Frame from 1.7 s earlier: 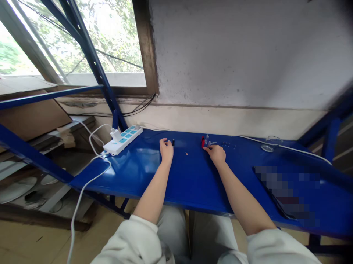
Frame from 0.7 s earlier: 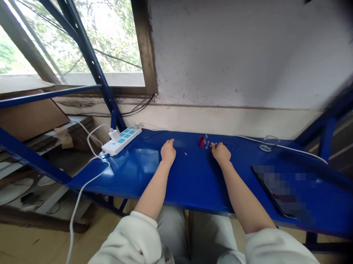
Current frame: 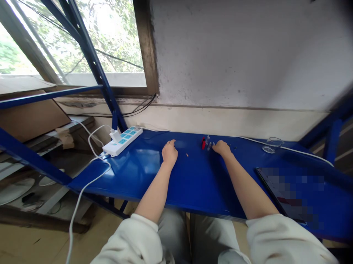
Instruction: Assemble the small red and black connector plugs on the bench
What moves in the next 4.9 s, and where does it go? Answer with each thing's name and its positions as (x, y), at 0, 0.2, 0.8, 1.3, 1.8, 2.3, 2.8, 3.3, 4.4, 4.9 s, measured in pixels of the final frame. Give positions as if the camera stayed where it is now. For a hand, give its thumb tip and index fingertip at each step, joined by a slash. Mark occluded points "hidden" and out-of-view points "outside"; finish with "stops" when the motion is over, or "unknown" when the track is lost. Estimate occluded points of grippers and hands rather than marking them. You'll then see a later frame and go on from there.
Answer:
black connector plug: (174, 144) (174, 144) (174, 144) (176, 144) (185, 146) (191, 147) (193, 147) (193, 146) (188, 147) (192, 147)
left hand: (173, 145)/(176, 140) (173, 145)/(176, 140) (173, 144)/(176, 140) (175, 144)/(178, 140) (186, 145)/(186, 144) (192, 147)/(192, 146) (191, 146)/(191, 149) (190, 145)/(191, 148) (186, 142)/(187, 152) (189, 145)/(191, 145)
right hand: (212, 146)/(216, 147) (212, 144)/(214, 147) (214, 147)/(215, 146) (211, 148)/(211, 147) (212, 149)/(214, 153) (199, 145)/(199, 155) (199, 146)/(199, 153) (200, 146)/(198, 149) (197, 149)/(195, 148) (197, 148)/(196, 153)

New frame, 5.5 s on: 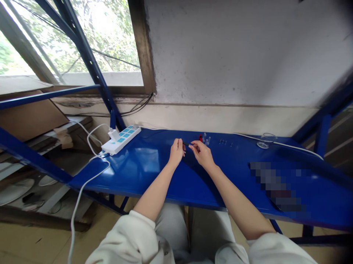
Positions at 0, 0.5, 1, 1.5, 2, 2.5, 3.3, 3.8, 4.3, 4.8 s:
black connector plug: (185, 146) (185, 142) (196, 145) (198, 146) (195, 145) (191, 143) (189, 144) (189, 146) (188, 145) (167, 142)
left hand: (182, 139)/(184, 145) (186, 140)/(185, 142) (199, 148)/(197, 148) (200, 148)/(198, 148) (198, 149)/(201, 142) (190, 144)/(190, 143) (187, 144)/(188, 142) (191, 146)/(192, 144) (192, 147)/(191, 144) (169, 141)/(168, 144)
right hand: (191, 146)/(190, 144) (192, 148)/(191, 148) (207, 150)/(208, 150) (205, 150)/(207, 151) (205, 150)/(206, 151) (204, 149)/(205, 150) (196, 152)/(197, 152) (197, 150)/(198, 149) (194, 150)/(195, 149) (195, 150)/(194, 148)

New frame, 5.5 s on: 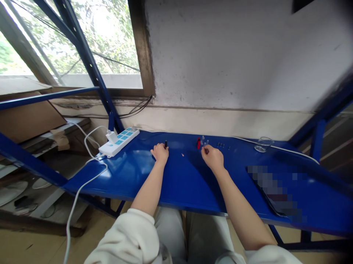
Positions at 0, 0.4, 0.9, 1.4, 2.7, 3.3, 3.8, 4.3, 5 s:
red connector plug: (199, 145) (199, 145) (199, 145) (198, 144) (190, 148) (194, 147) (193, 152) (184, 140) (170, 144)
left hand: (167, 147)/(166, 147) (166, 147)/(164, 145) (196, 152)/(199, 141) (195, 146)/(196, 146) (187, 148)/(187, 146) (190, 153)/(192, 142) (191, 152)/(192, 151) (183, 137)/(183, 137) (168, 141)/(169, 141)
right hand: (204, 149)/(204, 151) (208, 153)/(208, 153) (203, 150)/(205, 150) (203, 150)/(205, 150) (197, 154)/(197, 155) (198, 154)/(199, 156) (196, 153)/(195, 154) stops

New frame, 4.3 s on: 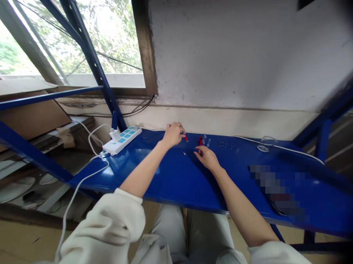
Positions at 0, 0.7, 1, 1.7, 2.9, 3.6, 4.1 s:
red connector plug: (186, 138) (171, 143) stops
red connector plug: (200, 142) (200, 142) (200, 142) (200, 142) hidden (196, 146) (191, 147)
left hand: (184, 136)/(185, 136) (170, 139)/(171, 140) (171, 140)/(171, 140) (171, 140)/(171, 140) (199, 149)/(203, 139) (195, 146)/(194, 146) (189, 147)/(187, 147)
right hand: (196, 152)/(195, 149) (196, 153)/(195, 151) (196, 153)/(195, 151) (197, 153)/(195, 151) (204, 151)/(205, 146) (203, 150)/(205, 145) (202, 152)/(202, 149)

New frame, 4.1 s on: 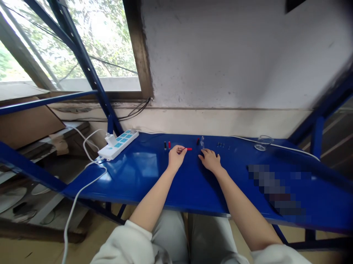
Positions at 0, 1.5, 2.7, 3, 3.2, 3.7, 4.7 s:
red connector plug: (189, 150) (192, 149) (181, 144) (174, 145) stops
left hand: (187, 149)/(185, 149) (188, 150)/(187, 149) (159, 142)/(159, 142) (161, 143)/(161, 143) (162, 143)/(162, 143) (171, 143)/(172, 141) (197, 145)/(199, 142)
right hand: (200, 154)/(200, 151) (201, 146)/(202, 148) (180, 148)/(182, 149) (175, 150)/(176, 150) (174, 150)/(175, 150) (183, 149)/(184, 148) (200, 150)/(200, 146)

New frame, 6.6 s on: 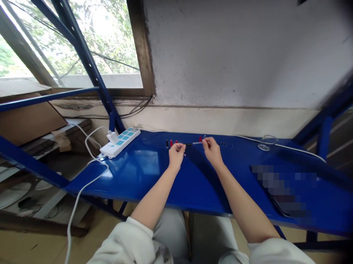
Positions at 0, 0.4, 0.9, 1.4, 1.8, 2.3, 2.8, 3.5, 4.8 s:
black connector plug: (189, 144) (190, 145) (191, 146) (193, 147) (189, 146) (182, 145) (182, 144) (182, 144) hidden
red connector plug: (200, 139) (200, 139) (200, 139) (200, 139) (200, 139) (200, 139) (200, 139) (200, 147) (192, 146)
left hand: (186, 145)/(184, 146) (186, 146)/(184, 146) (188, 148)/(187, 143) (189, 152)/(194, 142) (171, 142)/(171, 140) (169, 143)/(170, 141) (193, 154)/(195, 153) (194, 155)/(196, 144) (190, 148)/(189, 148)
right hand: (204, 141)/(203, 142) (202, 142)/(202, 144) (193, 147)/(195, 148) (192, 151)/(192, 149) (187, 150)/(188, 150) (181, 149)/(182, 149) (202, 145)/(207, 144) (196, 150)/(199, 151) (200, 148)/(196, 146)

